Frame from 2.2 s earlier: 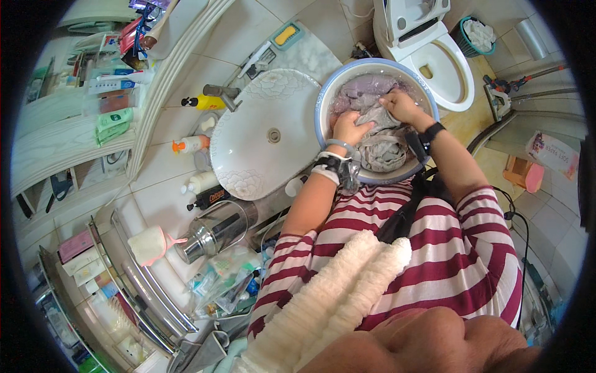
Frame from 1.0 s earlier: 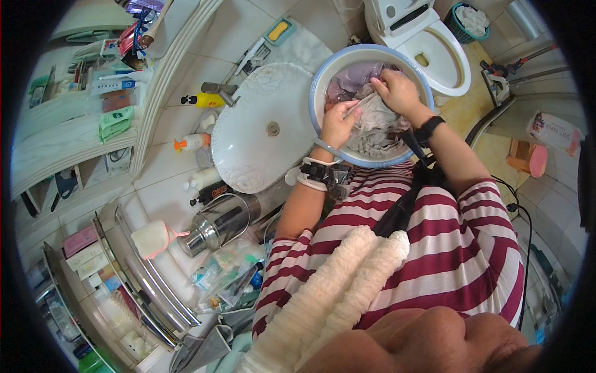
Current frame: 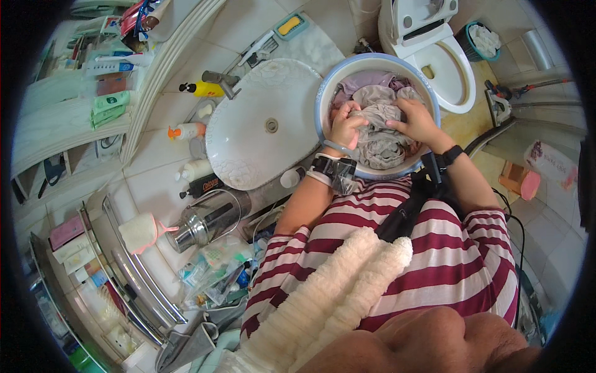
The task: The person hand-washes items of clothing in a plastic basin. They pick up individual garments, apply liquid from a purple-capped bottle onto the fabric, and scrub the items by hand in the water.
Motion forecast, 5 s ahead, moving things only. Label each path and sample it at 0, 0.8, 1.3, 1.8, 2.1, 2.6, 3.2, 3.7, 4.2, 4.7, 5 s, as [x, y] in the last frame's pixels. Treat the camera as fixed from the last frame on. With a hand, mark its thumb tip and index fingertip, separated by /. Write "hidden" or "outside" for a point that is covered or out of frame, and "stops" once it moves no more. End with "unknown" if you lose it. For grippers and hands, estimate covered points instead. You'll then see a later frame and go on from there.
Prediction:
light grey garment: [380, 129] [379, 132] [377, 133] [377, 132] [402, 114] [375, 132] [375, 133] [381, 129] [374, 132] [364, 109] [356, 100]
left hand: [367, 118]/[364, 114] [366, 118]/[371, 112] [364, 119]/[350, 100] [364, 117]/[355, 112] [348, 106]/[349, 97] [358, 114]/[352, 108] [377, 155]/[355, 111] [386, 148]/[362, 102] [348, 106]/[346, 105] [355, 152]/[352, 103] [353, 152]/[357, 100]
right hand: [388, 125]/[394, 113] [376, 101]/[385, 106] [376, 120]/[381, 102] [375, 94]/[381, 100] [353, 130]/[359, 115] [366, 99]/[373, 94] [373, 109]/[375, 107] [384, 124]/[375, 105] [390, 115]/[389, 108] [365, 146]/[361, 116] [368, 146]/[367, 111]

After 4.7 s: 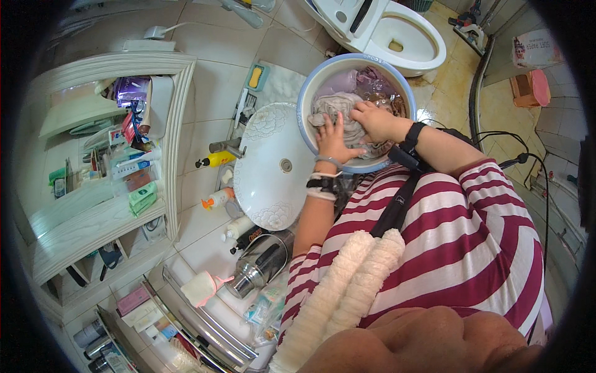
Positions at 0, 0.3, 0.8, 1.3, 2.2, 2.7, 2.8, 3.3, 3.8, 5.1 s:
light grey garment: [343, 114] [335, 106] [333, 100] [335, 102] [354, 153] stops
brown garment: [382, 104] hidden hidden hidden [380, 123] [332, 114] [320, 112] [281, 142] [301, 126] [340, 117]
left hand: [361, 154]/[337, 113] [361, 155]/[342, 108] [352, 155]/[339, 113] [344, 147]/[338, 111] [321, 134]/[301, 116] [372, 126]/[344, 97] [370, 116]/[347, 95] [305, 112]/[314, 91] [302, 109]/[321, 98] [365, 151]/[338, 109]
right hand: [366, 144]/[349, 120] [371, 143]/[354, 113] [357, 134]/[344, 114] [350, 123]/[344, 113] [378, 111]/[379, 107] [311, 45]/[308, 54] [296, 20]/[293, 39] [322, 112]/[322, 102] [327, 97]/[336, 90] [363, 134]/[370, 118]

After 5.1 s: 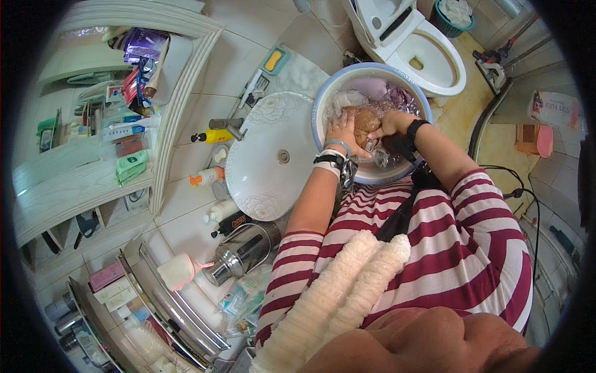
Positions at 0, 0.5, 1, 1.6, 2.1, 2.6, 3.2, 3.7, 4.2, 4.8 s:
brown garment: [363, 124] [370, 117] [367, 126] [357, 132] [340, 123] [363, 127] [368, 125] [334, 115] [360, 114] [353, 110]
left hand: [368, 159]/[351, 111] [344, 121]/[347, 111] [345, 107]/[355, 100] [331, 106]/[343, 98] [338, 111]/[347, 100] [321, 104]/[342, 97] [355, 122]/[332, 96] [294, 109]/[295, 100] [360, 147]/[358, 112] [354, 135]/[345, 104]
right hand: [370, 143]/[379, 127] [372, 77]/[368, 78] [351, 88]/[351, 78] [346, 104]/[346, 110] [334, 117]/[337, 109] [353, 111]/[344, 91] [383, 123]/[380, 115] [389, 107]/[385, 85] [387, 142]/[385, 125] [379, 135]/[377, 131]

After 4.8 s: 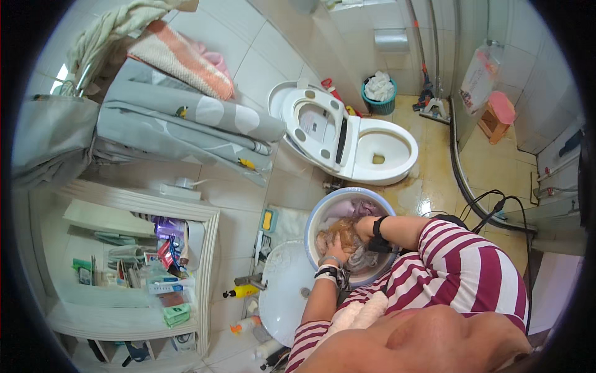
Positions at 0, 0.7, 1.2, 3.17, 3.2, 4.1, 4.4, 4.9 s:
brown garment: [343, 233] [319, 245] [329, 248] [337, 235] [339, 234] [344, 236] [342, 226] [326, 236]
left hand: [353, 252]/[336, 231] [302, 241]/[312, 230] [305, 253]/[313, 246] [316, 261]/[302, 248] [327, 258]/[307, 244] [360, 259]/[345, 238] [343, 251]/[332, 240] [302, 252]/[293, 247]
right hand: [371, 240]/[369, 238] [318, 245]/[305, 238] [327, 221]/[334, 214] [362, 205]/[358, 200] [362, 210]/[357, 204] [366, 231]/[364, 227] [343, 198]/[347, 194] [350, 208]/[350, 202]

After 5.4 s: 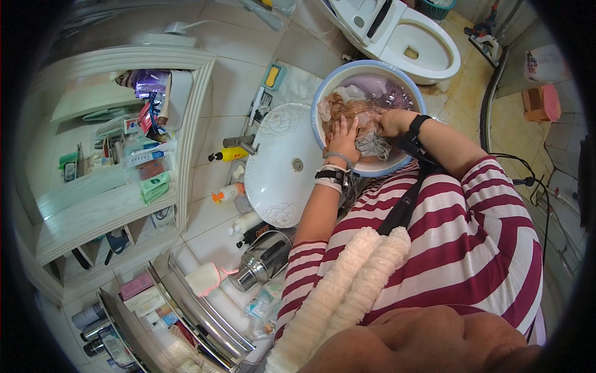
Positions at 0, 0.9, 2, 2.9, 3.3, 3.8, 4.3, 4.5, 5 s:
brown garment: [352, 114] [352, 112] [353, 130] [359, 123] [359, 122] [364, 124] [353, 122] stops
left hand: [355, 153]/[355, 118] [350, 146]/[347, 123] [328, 130]/[317, 108] [342, 131]/[347, 126] [330, 127]/[340, 110] [337, 120]/[346, 110] [323, 118]/[338, 100] [338, 122]/[342, 102] [316, 116]/[336, 101]
right hand: [379, 136]/[367, 113] [365, 104]/[365, 109] [356, 91]/[352, 95] [367, 75]/[364, 81] [366, 86]/[364, 79] [367, 115]/[358, 84] [357, 105]/[364, 95] [360, 95]/[360, 101] [368, 97]/[360, 85]

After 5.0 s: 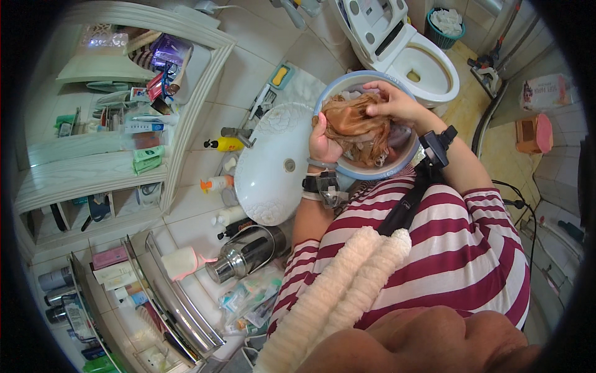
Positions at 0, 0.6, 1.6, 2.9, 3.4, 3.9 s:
brown garment: [356, 123] [362, 129] [356, 126] [363, 131] [337, 107] [338, 123]
left hand: [318, 113]/[339, 102] [354, 131]/[360, 119] [348, 147]/[320, 124] [369, 145]/[341, 114] [312, 112]/[326, 101] [324, 119]/[336, 111]
right hand: [370, 101]/[363, 90] [377, 98]/[373, 93] [386, 107]/[376, 92] [356, 123]/[355, 117] [370, 97]/[359, 113] [351, 111]/[340, 107]

